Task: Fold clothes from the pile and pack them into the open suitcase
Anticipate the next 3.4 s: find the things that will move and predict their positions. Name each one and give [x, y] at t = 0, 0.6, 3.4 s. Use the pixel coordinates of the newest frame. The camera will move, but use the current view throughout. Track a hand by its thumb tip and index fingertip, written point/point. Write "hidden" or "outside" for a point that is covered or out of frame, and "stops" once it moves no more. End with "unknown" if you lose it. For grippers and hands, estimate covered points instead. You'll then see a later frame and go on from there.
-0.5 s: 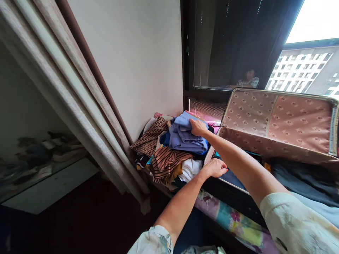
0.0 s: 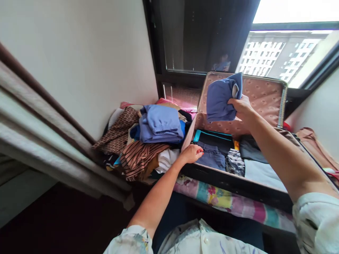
small periwinkle folded garment: [198, 127] [231, 141] hidden
periwinkle elastic-waist shorts: [162, 123] [162, 123] [199, 137]
left hand: [202, 154]/[203, 153] [201, 154]/[203, 153] [177, 127]/[188, 128]

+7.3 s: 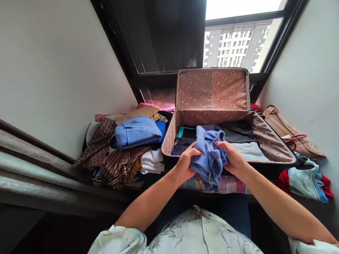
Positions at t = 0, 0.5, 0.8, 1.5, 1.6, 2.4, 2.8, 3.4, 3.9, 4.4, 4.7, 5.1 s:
periwinkle elastic-waist shorts: [209, 155] [199, 150] [203, 148] [190, 99] [186, 120] [186, 133] stops
wide periwinkle folded garment: [138, 132] [138, 132] [138, 132] [138, 132] [138, 132] [138, 132] [138, 132] [133, 129] [128, 125] [163, 139] [184, 130] [204, 131]
left hand: [200, 152]/[201, 144] [188, 146]/[192, 149] [229, 178]/[221, 163] [174, 146]/[175, 147] [174, 147]/[175, 148] [173, 146]/[175, 148] [175, 147]/[175, 148] [176, 147]/[175, 149] [170, 143]/[170, 142] [155, 136]/[151, 133] [170, 118]/[170, 115] [195, 125]/[192, 123]
right hand: [216, 142]/[215, 142] [195, 155]/[191, 132] [201, 139]/[205, 140] [190, 116]/[187, 103] [184, 128]/[180, 121] [179, 131]/[180, 126] [181, 133]/[182, 129] unknown

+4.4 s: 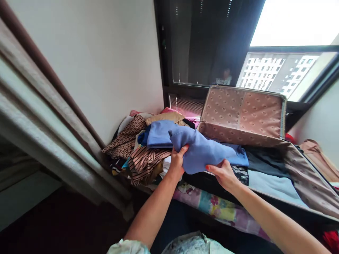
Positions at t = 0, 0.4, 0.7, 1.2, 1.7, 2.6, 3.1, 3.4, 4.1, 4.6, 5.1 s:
wide periwinkle folded garment: [200, 150] [227, 146] [239, 151] [236, 174] [244, 178] [241, 177] stops
periwinkle folded garment: [160, 133] [160, 133] [160, 133] [160, 133] [160, 133] [167, 134] [168, 131] [169, 129] [218, 144] [206, 167] [207, 164]
left hand: [190, 144]/[183, 139] [209, 131]/[206, 127] [226, 143]/[221, 139] [227, 176]/[222, 169] [230, 173]/[224, 160] [182, 133]/[180, 130] unknown
right hand: [206, 168]/[207, 153] [251, 151]/[235, 141] [250, 155]/[248, 144] unknown

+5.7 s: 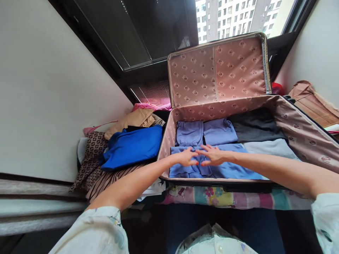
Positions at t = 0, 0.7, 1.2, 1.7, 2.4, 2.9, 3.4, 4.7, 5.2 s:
royal blue garment: [132, 147] [132, 147] [132, 147] [132, 147] [132, 148] [125, 135] [54, 79] [176, 190] [187, 187]
left hand: [198, 164]/[200, 155] [197, 146]/[191, 138] [197, 152]/[197, 145] [149, 160]/[144, 142] [157, 156]/[154, 140] [127, 131]/[123, 128] outside [132, 177]/[147, 166] unknown
right hand: [202, 165]/[196, 151] [210, 144]/[210, 135] [214, 151]/[211, 143] [219, 146]/[215, 143] [220, 147]/[217, 145] [221, 148]/[218, 147] [204, 137]/[203, 125] unknown

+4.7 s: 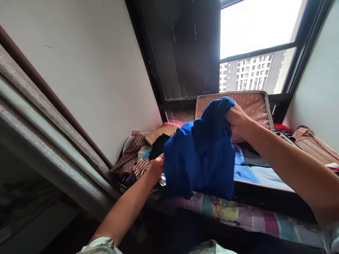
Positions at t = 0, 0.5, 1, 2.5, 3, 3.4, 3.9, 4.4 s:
royal blue garment: [201, 154] [208, 154] [185, 137] hidden [223, 124] [216, 143] [217, 150] [217, 149]
right hand: [211, 102]/[219, 110] [226, 114]/[228, 114] [209, 110]/[211, 105] unknown

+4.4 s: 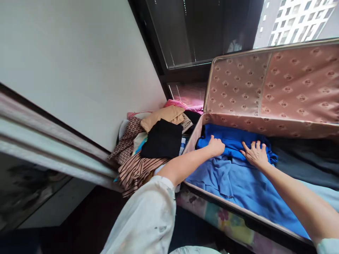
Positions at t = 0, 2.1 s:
black folded garment: [163, 140] [222, 189]
left hand: [214, 147]/[215, 138] [250, 233]/[253, 201]
right hand: [243, 151]/[244, 143] [235, 177]/[238, 174]

